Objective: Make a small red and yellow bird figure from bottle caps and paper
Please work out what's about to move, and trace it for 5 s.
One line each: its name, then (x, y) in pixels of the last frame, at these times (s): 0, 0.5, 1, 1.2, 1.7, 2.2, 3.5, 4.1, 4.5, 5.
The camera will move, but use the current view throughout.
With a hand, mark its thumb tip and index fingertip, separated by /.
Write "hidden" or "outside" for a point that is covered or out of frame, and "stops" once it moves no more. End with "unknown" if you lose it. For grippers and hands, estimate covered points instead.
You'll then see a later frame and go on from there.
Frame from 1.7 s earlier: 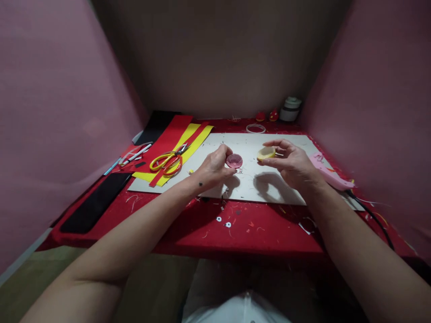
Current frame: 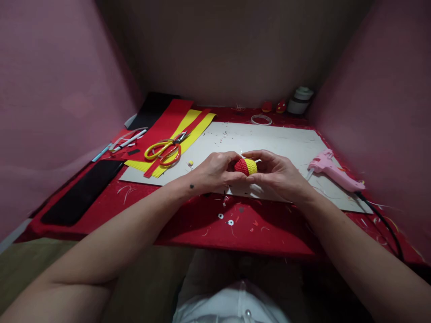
red ridged bottle cap: (241, 166) (246, 161) (237, 152) (237, 155) (236, 158) (238, 160) (240, 162) (246, 154) (244, 157) (237, 166)
yellow ridged bottle cap: (251, 167) (256, 159) (246, 154) (247, 155) (245, 157) (248, 157) (249, 161) (256, 156) (254, 157) (249, 164)
narrow red paper strip with white back: (203, 168) (203, 168) (203, 168) (203, 168) (203, 168) (203, 168) (203, 168) (203, 168) (210, 161) (223, 152)
left hand: (245, 176)/(243, 169) (249, 177)/(249, 154) (243, 162)/(241, 150) (241, 166)/(241, 152) (239, 169)/(242, 153) (243, 169)/(246, 155) (244, 171)/(250, 153) (201, 157)/(202, 161) (202, 166)/(202, 171) (216, 157)/(213, 160)
right hand: (246, 180)/(245, 158) (252, 161)/(252, 151) (241, 152)/(239, 149) (242, 154)/(240, 153) (241, 155)/(242, 152) (244, 161)/(246, 150) (246, 161)/(248, 154) (252, 153)/(252, 146) (251, 156)/(251, 148) (246, 163)/(244, 154)

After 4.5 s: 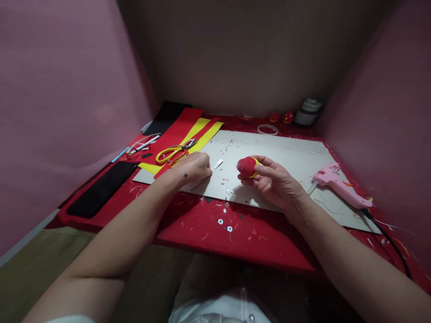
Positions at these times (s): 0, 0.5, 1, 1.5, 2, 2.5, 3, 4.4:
red ridged bottle cap: (246, 167) (239, 175) (237, 178) (236, 179) stops
yellow ridged bottle cap: (255, 168) (249, 173) (247, 175) stops
narrow red paper strip with white back: (215, 168) (227, 160) (238, 164) (237, 166) (236, 169) (238, 164) (233, 162) (238, 169)
left hand: (208, 172)/(207, 177) (220, 164)/(217, 167) (233, 166)/(232, 169) (231, 167)/(232, 170) (231, 168)/(233, 170) (236, 168)/(235, 171) (235, 165)/(233, 170) (240, 169)/(242, 167)
right hand: (252, 167)/(253, 158) (246, 173)/(246, 164) (243, 179)/(239, 165) (243, 184)/(240, 167) (244, 184)/(241, 169) (243, 183)/(242, 168) (238, 187)/(239, 169) (239, 182)/(245, 168)

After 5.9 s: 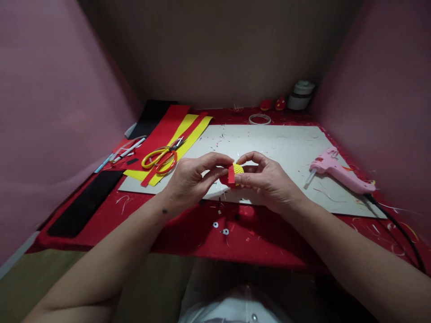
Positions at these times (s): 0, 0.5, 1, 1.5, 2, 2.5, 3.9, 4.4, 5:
left hand: (227, 170)/(234, 165) (231, 169)/(236, 168) (232, 170)/(240, 170) (232, 182)/(243, 167) (232, 179)/(238, 166) (234, 178)/(237, 167) (236, 180)/(242, 171) stops
right hand: (232, 178)/(241, 164) (233, 177)/(241, 164) (232, 176)/(241, 164) (233, 175)/(243, 162) (234, 176)/(239, 164) (233, 176)/(237, 165) (239, 171)/(236, 166) (234, 178)/(238, 167) (234, 178)/(237, 166)

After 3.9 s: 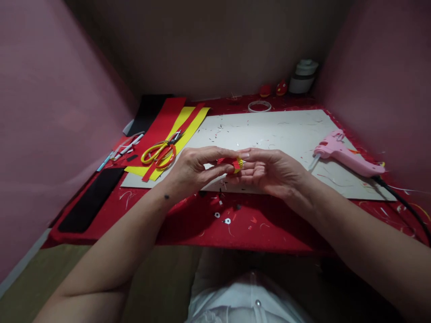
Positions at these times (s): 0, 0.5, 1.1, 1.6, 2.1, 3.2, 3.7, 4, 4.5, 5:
red ridged bottle cap: (226, 164) (230, 164) (229, 163) (228, 162) (226, 160) (224, 162) (225, 166) (224, 163) (229, 156) (230, 159)
left hand: (234, 169)/(241, 159) (234, 169)/(241, 157) (236, 169)/(241, 156) (235, 168)/(240, 155) (233, 167)/(239, 153) (232, 164)/(236, 151) (231, 166)/(237, 155) (231, 169)/(239, 152) (234, 165)/(229, 129) (235, 164)/(232, 133)
right hand: (238, 160)/(235, 155) (232, 167)/(236, 155) (233, 167)/(235, 154) (231, 169)/(233, 153) (228, 170)/(232, 153) (229, 167)/(224, 157) (229, 170)/(224, 157) (226, 171)/(221, 158) (229, 171)/(223, 147) (227, 172)/(222, 149)

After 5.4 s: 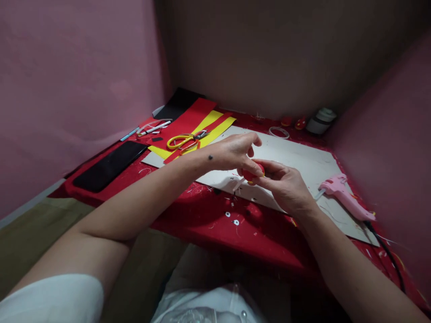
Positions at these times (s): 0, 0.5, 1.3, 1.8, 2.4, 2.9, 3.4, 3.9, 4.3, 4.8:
red ridged bottle cap: (256, 170) (266, 159) (279, 156) (278, 156) (272, 158) (268, 160) (268, 160) (265, 161) (264, 165) (265, 168)
yellow ridged bottle cap: (264, 171) (266, 170) (279, 168) (278, 168) (273, 171) (268, 172) (268, 172) (265, 172) (265, 176) (265, 178)
narrow red paper strip with white back: (261, 170) (263, 165) (272, 161) (272, 163) (271, 164) (267, 166) (270, 166) (268, 167) (266, 170) (266, 173)
left hand: (262, 174)/(262, 149) (261, 152)/(258, 145) (257, 164)/(254, 166) (258, 166)/(258, 169) (261, 169)/(259, 172) (262, 170)/(259, 179) (267, 171)/(264, 179) (266, 171)/(263, 178) (262, 173)/(264, 181) (266, 177)/(279, 161)
right hand: (252, 178)/(251, 161) (269, 163)/(262, 157) (285, 160)/(272, 157) (284, 161)/(272, 158) (281, 163)/(273, 159) (272, 164)/(266, 160) (273, 163)/(264, 159) (270, 163)/(263, 162) (267, 167)/(260, 166) (267, 170)/(261, 167)

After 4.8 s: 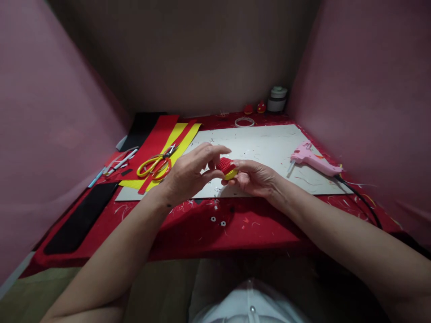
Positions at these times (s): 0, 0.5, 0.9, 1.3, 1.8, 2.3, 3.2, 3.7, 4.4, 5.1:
left hand: (229, 174)/(233, 155) (225, 174)/(226, 150) (226, 171)/(229, 152) (228, 172)/(229, 152) (227, 171)/(226, 152) (228, 168)/(226, 151) (229, 166)/(228, 150) (228, 166)/(227, 152) (229, 168)/(225, 146) (229, 168)/(229, 158)
right hand: (228, 167)/(224, 165) (228, 166)/(226, 163) (228, 162)/(226, 158) (227, 162)/(227, 158) (228, 164)/(222, 157) (231, 158)/(225, 155) (230, 158)/(226, 155) (229, 158)/(225, 156) (227, 162)/(227, 157) (227, 163)/(229, 159)

